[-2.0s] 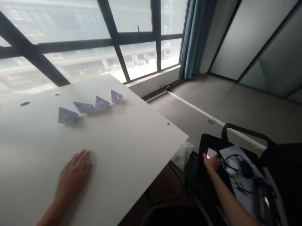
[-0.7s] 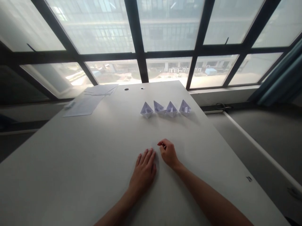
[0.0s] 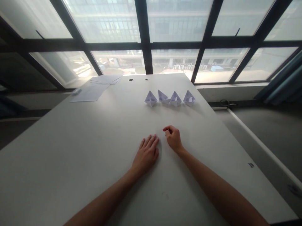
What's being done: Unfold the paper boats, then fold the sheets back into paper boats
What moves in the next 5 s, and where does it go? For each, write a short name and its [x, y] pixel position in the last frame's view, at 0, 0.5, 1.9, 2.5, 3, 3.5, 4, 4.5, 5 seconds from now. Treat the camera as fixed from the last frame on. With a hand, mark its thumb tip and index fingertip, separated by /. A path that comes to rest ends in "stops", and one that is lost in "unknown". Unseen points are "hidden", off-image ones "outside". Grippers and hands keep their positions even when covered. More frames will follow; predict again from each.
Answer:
white paper boat: [151, 99] [151, 99] [151, 99] [150, 101] [157, 131] [161, 131] [165, 132] [159, 122] [160, 121]
left hand: [156, 150]/[159, 140] [157, 152]/[160, 141] [149, 136]/[152, 129] [146, 102]/[147, 105] [153, 127]/[153, 128] [158, 134]/[161, 130] [155, 129]/[156, 124] [158, 131]/[150, 116] [148, 126]/[147, 116]
right hand: [167, 132]/[163, 132] [167, 131]/[164, 131] [166, 132]/[163, 132] [165, 132]/[161, 132] [164, 126]/[162, 127] [162, 122]/[162, 123] [175, 117]/[173, 119] [166, 122]/[165, 122] [172, 119]/[173, 124]

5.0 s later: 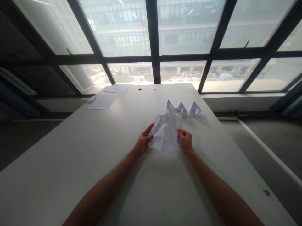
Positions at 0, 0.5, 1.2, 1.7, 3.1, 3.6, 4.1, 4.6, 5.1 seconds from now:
white paper boat: [166, 132] [164, 129] [158, 131] [149, 143] [142, 145] [129, 147] stops
white paper boat: [171, 107] [171, 107] [171, 107] [171, 107] [171, 107] [169, 108] [163, 109] [161, 137] [169, 144]
left hand: [154, 136]/[154, 125] [148, 130]/[146, 123] [142, 129]/[142, 131] [136, 128]/[134, 124] [152, 136]/[152, 130] [146, 132]/[144, 126] [153, 129]/[154, 124] [160, 134]/[163, 135] [164, 143]/[166, 132]
right hand: [178, 130]/[179, 135] [183, 129]/[184, 136] [179, 131]/[179, 127] [171, 139]/[167, 135] [147, 160]/[148, 141] [173, 113]/[171, 111] [168, 114]/[166, 114] [161, 143]/[162, 146] [169, 134]/[168, 135]

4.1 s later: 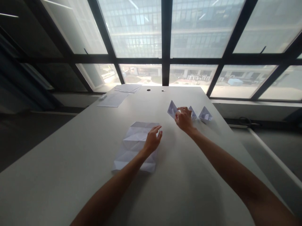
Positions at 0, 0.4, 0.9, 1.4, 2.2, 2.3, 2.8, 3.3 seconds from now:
white paper boat: [174, 111] [171, 140] [178, 148] [177, 145] [176, 141] [177, 141] [177, 140] [180, 138]
left hand: [161, 131]/[162, 126] [168, 137]/[171, 138] [172, 146]/[174, 135] [170, 142]/[173, 135] [169, 136]/[170, 139] [168, 135]/[169, 139] [165, 133]/[165, 136] [174, 148]/[175, 137]
right hand: [177, 117]/[175, 117] [170, 146]/[170, 149] [177, 137]/[177, 138] [184, 134]/[183, 139] unknown

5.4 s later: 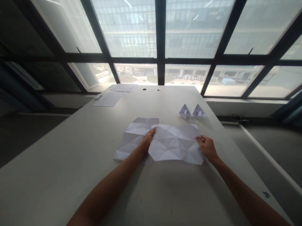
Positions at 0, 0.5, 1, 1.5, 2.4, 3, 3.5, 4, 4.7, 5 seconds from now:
white paper boat: [135, 137] [135, 137] [142, 148] hidden hidden hidden hidden hidden hidden hidden
white paper boat: [176, 144] [180, 163] [169, 144] [141, 143] [146, 141] [147, 142] [149, 141] [145, 142] [140, 142] [138, 143]
left hand: [157, 129]/[158, 128] [164, 134]/[166, 129] [142, 140]/[145, 135] [133, 134]/[134, 132] [144, 125]/[143, 122] [148, 125]/[148, 120] [157, 134]/[155, 127] [157, 133]/[156, 126] [162, 128]/[160, 122] [158, 128]/[154, 123]
right hand: [196, 138]/[196, 142] [172, 139]/[176, 139] [172, 126]/[172, 126] [158, 130]/[157, 131] [162, 132]/[162, 124] [162, 132]/[162, 124] [163, 133]/[166, 125] [161, 139]/[161, 129] [151, 161]/[147, 154] [179, 127]/[177, 124]

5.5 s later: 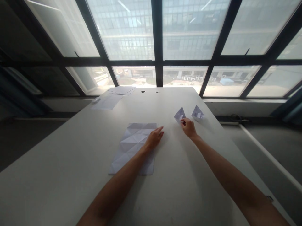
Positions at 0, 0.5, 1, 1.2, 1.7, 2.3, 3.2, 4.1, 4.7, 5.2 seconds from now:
white paper boat: [180, 116] [166, 138] [171, 143] [174, 143] [173, 137] [170, 135] [175, 136] [172, 141] [177, 130] [179, 129]
left hand: [163, 132]/[164, 127] [164, 132]/[161, 139] [169, 139]/[171, 141] [169, 139]/[171, 140] [166, 132]/[166, 138] [165, 131]/[162, 138] [166, 132]/[167, 128] [165, 130]/[166, 131] [162, 128]/[162, 125] [167, 136]/[165, 127]
right hand: [182, 123]/[179, 122] [171, 137]/[170, 139] [172, 136]/[172, 140] [175, 135]/[174, 139] [187, 131]/[189, 134] [175, 139]/[173, 132] [184, 131]/[185, 138] [178, 136]/[181, 141] [189, 131]/[189, 136] [194, 129]/[195, 134]

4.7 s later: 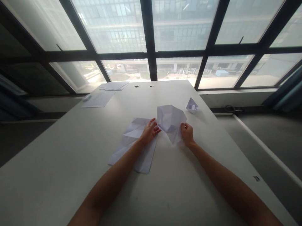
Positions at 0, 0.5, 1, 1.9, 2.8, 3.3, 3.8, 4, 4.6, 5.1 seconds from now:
white paper boat: [171, 123] [173, 122] [172, 122] [139, 147] [140, 138] stops
left hand: [155, 122]/[156, 119] [161, 130]/[159, 121] [159, 124]/[159, 124] [142, 122]/[138, 122] [127, 134]/[131, 124] [117, 151]/[124, 144] [111, 148]/[114, 140] [115, 155]/[118, 144] [123, 140]/[124, 137] [134, 130]/[135, 127]
right hand: [183, 124]/[183, 129] [188, 121]/[188, 126] [188, 121]/[189, 126] [124, 207]/[129, 206] [140, 165]/[141, 148] [144, 157]/[142, 157] [141, 163]/[139, 158] [138, 163]/[136, 158] [141, 145]/[142, 134] [146, 138]/[144, 130]

